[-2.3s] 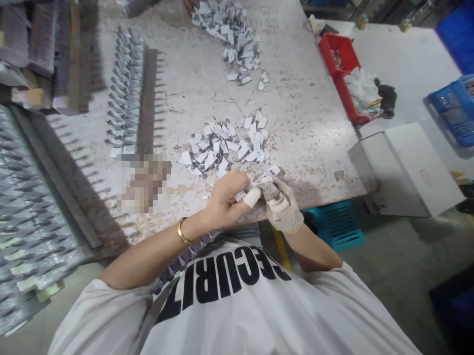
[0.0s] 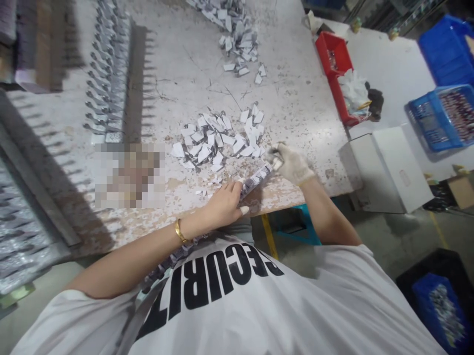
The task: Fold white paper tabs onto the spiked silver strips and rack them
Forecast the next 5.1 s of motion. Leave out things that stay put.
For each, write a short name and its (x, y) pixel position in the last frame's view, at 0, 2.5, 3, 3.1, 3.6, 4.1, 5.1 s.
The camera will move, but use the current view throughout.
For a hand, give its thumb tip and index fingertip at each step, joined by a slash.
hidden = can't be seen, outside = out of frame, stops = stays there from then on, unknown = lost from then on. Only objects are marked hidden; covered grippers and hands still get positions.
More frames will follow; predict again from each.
white paper tab: hidden hidden (250, 165) (250, 168) (248, 181) (256, 180) hidden
left hand: (242, 206)/(242, 193) (235, 168)/(220, 183) (249, 175)/(238, 176) (252, 177)/(236, 181) (258, 186)/(240, 193) (258, 184)/(246, 182) (252, 197)/(244, 179)

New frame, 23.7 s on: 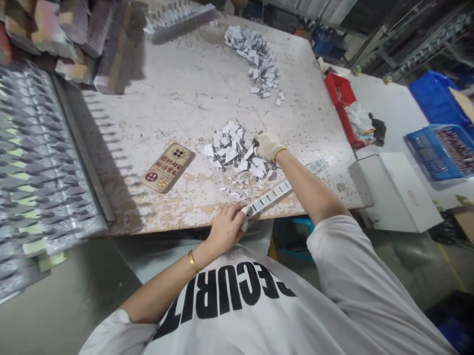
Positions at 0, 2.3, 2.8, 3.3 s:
left hand: (240, 221)/(245, 214) (235, 199)/(227, 213) (248, 195)/(241, 197) (248, 196)/(239, 201)

